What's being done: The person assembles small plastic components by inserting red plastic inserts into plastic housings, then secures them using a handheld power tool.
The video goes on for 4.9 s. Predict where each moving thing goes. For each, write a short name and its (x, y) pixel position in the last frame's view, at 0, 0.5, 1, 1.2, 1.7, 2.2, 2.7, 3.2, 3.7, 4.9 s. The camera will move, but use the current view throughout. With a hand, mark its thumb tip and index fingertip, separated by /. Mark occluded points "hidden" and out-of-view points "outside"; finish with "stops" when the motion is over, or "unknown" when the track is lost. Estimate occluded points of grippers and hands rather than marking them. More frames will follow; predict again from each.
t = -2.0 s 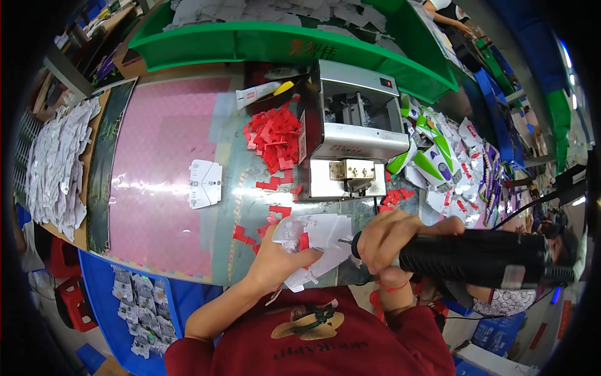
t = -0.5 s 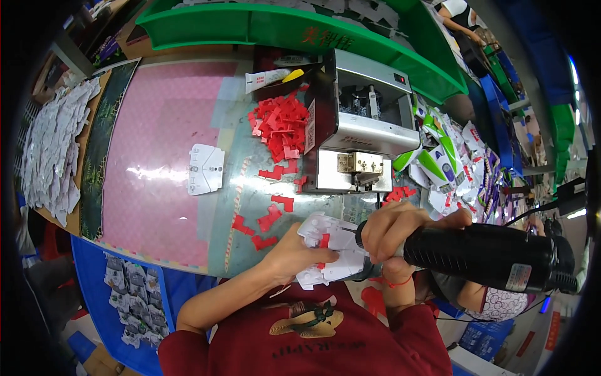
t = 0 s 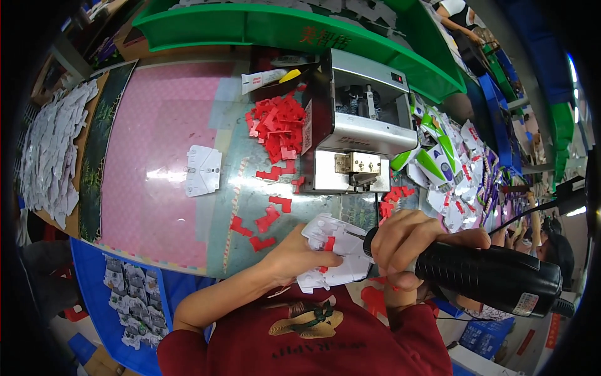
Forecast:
black electric screwdriver: (474, 271) (474, 256) (467, 198) (464, 237) (456, 286) (465, 278) (460, 170) (459, 244) (444, 287) (460, 158)
white plastic housing with red inserts: (334, 252) (333, 250) (321, 236) (318, 231) (323, 231) (318, 227) (311, 228) (315, 228) (322, 231) (314, 241)
left hand: (340, 267)/(345, 240) (338, 258)/(342, 233) (328, 243)/(327, 219) (326, 239)/(322, 215) (332, 238)/(325, 209) (329, 238)/(323, 207) (320, 235)/(311, 209) (325, 233)/(317, 209) (331, 242)/(326, 213) (318, 249)/(321, 219)
right hand: (389, 289)/(495, 242) (404, 256)/(413, 239) (391, 209)/(431, 164) (384, 262)/(463, 182) (368, 300)/(470, 252) (395, 289)/(421, 265) (387, 175)/(392, 159) (388, 276)/(465, 196) (354, 303)/(440, 256) (391, 163)/(448, 124)

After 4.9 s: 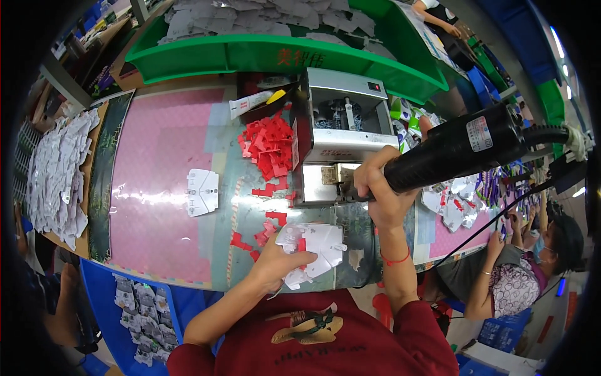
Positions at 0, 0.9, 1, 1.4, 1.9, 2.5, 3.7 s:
black electric screwdriver: (441, 156) (441, 256) (433, 260) (433, 263) (466, 220) (459, 196) (459, 196)
white plastic housing with red inserts: (311, 251) (322, 258) (320, 258) (320, 259) (303, 252) (311, 260) hidden
left hand: (315, 258)/(316, 230) (328, 266)/(331, 242) (328, 266)/(331, 244) (328, 268)/(332, 243) (308, 262)/(311, 226) (312, 278)/(324, 233) (309, 256)/(314, 231)
right hand: (370, 170)/(426, 124) (360, 273)/(413, 222) (359, 279)/(383, 254) (361, 286)/(419, 251) (439, 229)/(432, 214) (444, 225)/(470, 214) (493, 216)/(500, 212)

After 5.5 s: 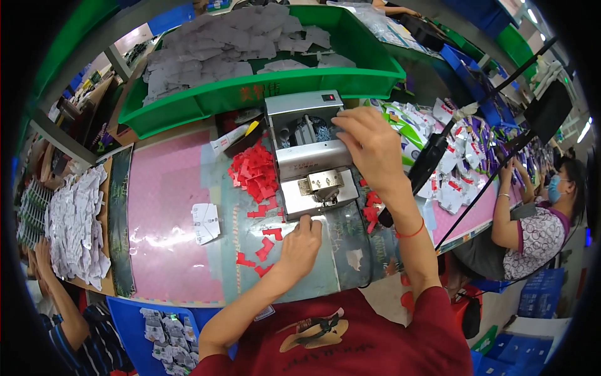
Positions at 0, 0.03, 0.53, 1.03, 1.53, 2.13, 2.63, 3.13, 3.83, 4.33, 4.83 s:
white and gray plastic housing with wired circuit board: hidden hidden hidden hidden hidden hidden hidden hidden hidden (162, 355) (180, 296)
left hand: (310, 240)/(312, 233) (307, 241)/(310, 233) (288, 246)/(288, 239) (277, 146)/(278, 138) (258, 189)/(261, 179) (241, 253)/(241, 245) (160, 285)/(169, 287) (144, 332)/(144, 330) (175, 347)/(171, 344) (169, 353)/(169, 350) (167, 321)/(163, 296)
right hand: (358, 138)/(354, 132) (354, 140)/(347, 133) (330, 223)/(325, 217) (324, 224)/(326, 223) (330, 232)/(329, 228) (355, 167)/(353, 161) (335, 198)/(326, 193) (298, 248)/(282, 248) (281, 264)/(267, 267) (281, 277)/(267, 278) (296, 271)/(287, 271)

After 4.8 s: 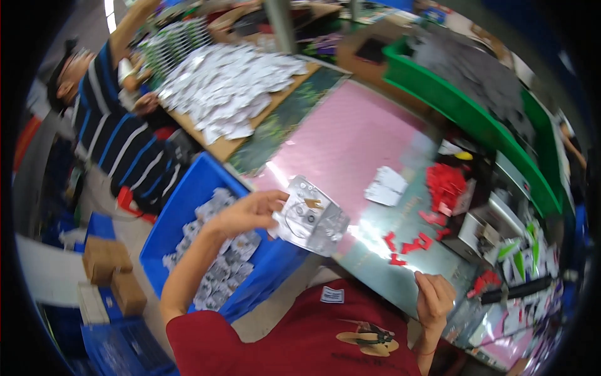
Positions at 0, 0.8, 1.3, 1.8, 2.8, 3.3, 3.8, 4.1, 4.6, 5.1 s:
white and gray plastic housing with wired circuit board: (311, 218) (441, 272) (425, 274) (426, 275) (409, 257) (410, 257) (404, 248) (406, 246) (412, 258) (406, 259)
red L-shaped plastic insert: hidden hidden hidden hidden hidden (477, 282) (449, 282) (443, 281) (454, 288) (425, 271)
left hand: (277, 226)/(291, 203) (422, 302)/(431, 276) (409, 304)/(415, 295) (417, 304)/(421, 290) (400, 278)/(407, 259) (402, 278)/(410, 264) (395, 270)/(402, 254) (397, 269)/(406, 255) (404, 284)/(406, 260) (403, 285)/(402, 270)
right hand: (421, 282)/(421, 277) (437, 292)/(451, 285) (412, 319)/(422, 315) (401, 329)/(407, 325) (480, 291)/(484, 283) (472, 290)/(480, 278) (449, 291)/(456, 288) (437, 290)/(446, 283) (448, 298)/(455, 294) (425, 292)/(431, 283)

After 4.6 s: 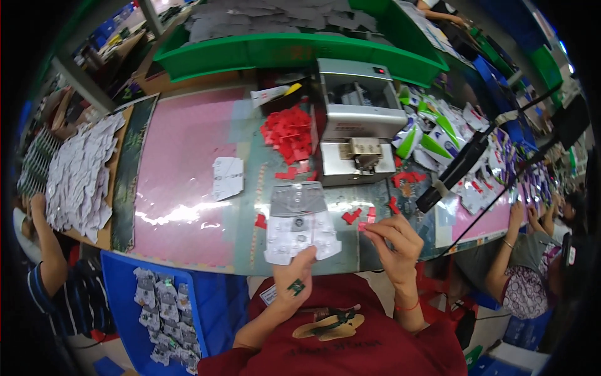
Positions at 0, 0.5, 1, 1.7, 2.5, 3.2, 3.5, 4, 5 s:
white and gray plastic housing with wired circuit board: (300, 224) (294, 229) (297, 231) (270, 270) (301, 276) (316, 283) (311, 280) (295, 274) (297, 241)
red L-shaped plastic insert: (366, 222) (309, 233) (307, 234) (272, 279) (296, 287) (310, 295) (304, 292) (290, 287) (294, 253)
red L-shaped plastic insert: hidden hidden hidden (296, 198) (320, 211) (308, 276) (300, 273) (286, 265) (285, 231)
white plastic cover plate: (227, 178) (227, 178) (227, 178) (227, 178) (227, 178) (227, 178) (227, 178) (227, 178) (319, 234)
left hand: (309, 253)/(295, 229) (309, 255)/(298, 241) (311, 257)/(302, 243) (263, 282)/(254, 261) (287, 284)/(294, 260) (304, 291)/(316, 264) (295, 283)/(299, 268) (279, 280)/(287, 258) (283, 248)/(289, 226)
right hand: (369, 235)/(371, 229) (329, 252)/(321, 243) (328, 259)/(315, 246) (314, 241)/(305, 235) (325, 219)/(323, 214) (308, 274)/(302, 269) (301, 272)/(296, 268) (266, 242)/(258, 227) (333, 210)/(321, 194)

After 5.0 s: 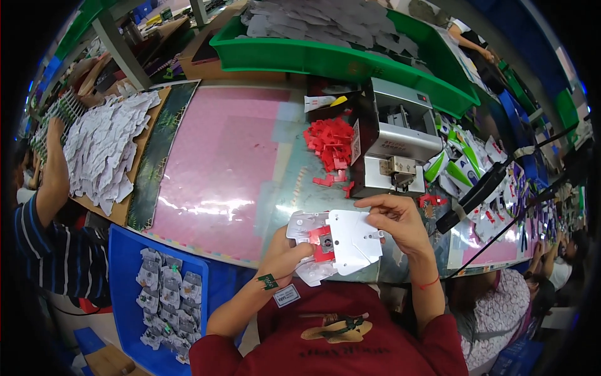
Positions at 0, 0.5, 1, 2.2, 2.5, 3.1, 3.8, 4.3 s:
black electric screwdriver: (474, 196) (474, 196) (474, 196) (474, 196) (474, 196) (474, 196) (469, 183) (481, 168)
white and gray plastic housing with wired circuit board: (328, 244) (341, 247) (365, 249) (353, 254) (355, 249) (345, 243) (352, 240) (348, 231)
red L-shaped plastic insert: (323, 256) (338, 258) (362, 263) (348, 265) (349, 258) hidden hidden hidden
red L-shaped plastic insert: (318, 233) (332, 236) (356, 237) (345, 243) (347, 243) (337, 236) (344, 235) (340, 227)
white plastic cover plate: (355, 240) (364, 239) (385, 245) (369, 249) (370, 244) (366, 241) (370, 236) (364, 224)
left hand: (314, 250)/(322, 229) (327, 252)/(335, 227) (351, 253)/(361, 232) (344, 258)/(351, 234) (344, 257)/(352, 224) (354, 250)/(349, 227) (358, 248)/(353, 225) (354, 235)/(348, 221)
right hand: (369, 219)/(359, 203) (384, 227)/(380, 209) (400, 242)/(401, 234) (378, 274)/(373, 229) (360, 277)/(365, 224) (422, 243)/(433, 216) (444, 196)/(449, 185) (416, 170)/(425, 159)

